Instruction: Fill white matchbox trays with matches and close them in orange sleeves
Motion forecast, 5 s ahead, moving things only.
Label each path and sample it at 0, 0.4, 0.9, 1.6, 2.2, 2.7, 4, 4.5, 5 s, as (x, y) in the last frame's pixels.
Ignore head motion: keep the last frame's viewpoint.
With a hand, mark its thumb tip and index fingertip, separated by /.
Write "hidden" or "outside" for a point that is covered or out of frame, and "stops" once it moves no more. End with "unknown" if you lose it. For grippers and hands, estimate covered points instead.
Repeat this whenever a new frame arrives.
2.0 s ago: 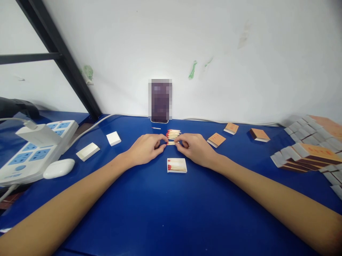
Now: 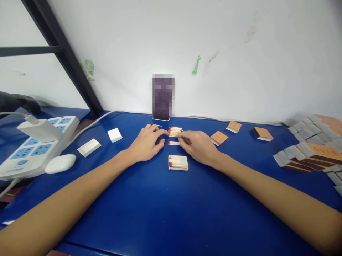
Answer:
left hand: (164, 140)/(169, 134) (165, 140)/(168, 136) (164, 140)/(169, 135) (165, 140)/(169, 134) (165, 140)/(169, 134) (165, 140)/(169, 134) (165, 140)/(169, 138) (165, 140)/(169, 139) (171, 144)/(172, 137)

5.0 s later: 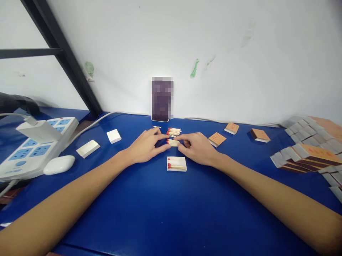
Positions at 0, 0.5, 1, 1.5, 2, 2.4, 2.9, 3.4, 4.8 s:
small bunch of red-tipped matches: (173, 143) (172, 145) (172, 144) (173, 144) (176, 152) (176, 161) (176, 163) stops
left hand: (170, 146)/(171, 138) (171, 144)/(169, 145) (170, 145)/(165, 146) (169, 147)/(165, 146) (173, 156)/(165, 156) (171, 163)/(168, 163) (174, 163)/(168, 162) (171, 159)/(169, 161) (169, 159)/(168, 162)
right hand: (180, 144)/(174, 142) (175, 145)/(177, 152) (177, 147)/(177, 146) (177, 148)/(179, 145) (183, 155)/(189, 156) (180, 163)/(190, 168) (178, 160)/(184, 162) (182, 159)/(191, 165) (180, 152)/(189, 162)

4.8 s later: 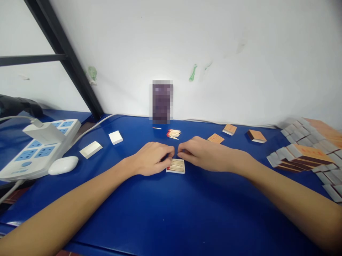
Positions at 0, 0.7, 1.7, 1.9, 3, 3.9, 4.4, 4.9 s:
left hand: (169, 159)/(168, 162) (166, 143)/(169, 134) (166, 145)/(168, 144) (166, 145)/(168, 144) (168, 145)/(172, 142) (165, 146)/(170, 141) (164, 148)/(169, 141) (165, 147)/(170, 138)
right hand: (180, 153)/(188, 162) (173, 139)/(174, 126) (176, 144)/(172, 142) (176, 144)/(174, 145) stops

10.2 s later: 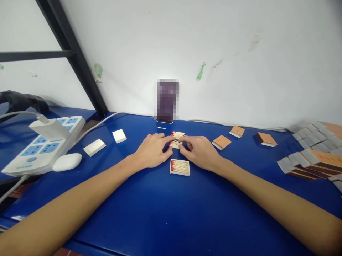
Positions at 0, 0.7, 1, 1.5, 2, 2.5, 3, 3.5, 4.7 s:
small bunch of red-tipped matches: (175, 144) (176, 146) (177, 147) (177, 148) (178, 148) (181, 153) (181, 167) stops
single wooden match: hidden hidden (182, 154) (183, 156) (193, 163) (193, 163) (192, 164) (184, 163) hidden
left hand: (172, 147)/(175, 139) (175, 146)/(172, 146) (174, 147)/(170, 148) (174, 147)/(170, 149) (174, 148)/(170, 149) (176, 153)/(171, 157) (177, 167)/(173, 170) (179, 180)/(174, 164) (180, 179)/(173, 165)
right hand: (180, 145)/(177, 144) (179, 147)/(182, 151) (180, 148)/(182, 150) (180, 149)/(182, 151) (196, 153)/(189, 154) (204, 173)/(198, 166) (202, 166)/(207, 170) (193, 168)/(199, 173) (181, 168)/(184, 171)

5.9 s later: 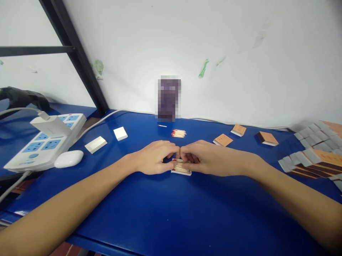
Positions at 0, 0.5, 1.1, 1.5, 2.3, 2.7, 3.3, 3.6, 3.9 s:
left hand: (177, 163)/(171, 162) (176, 156)/(176, 162) (174, 157)/(174, 162) (177, 156)/(176, 161) (169, 142)/(173, 135) stops
right hand: (184, 167)/(191, 169) (186, 166)/(192, 172) (183, 165)/(189, 166) (183, 140)/(181, 141) (182, 141)/(179, 138) stops

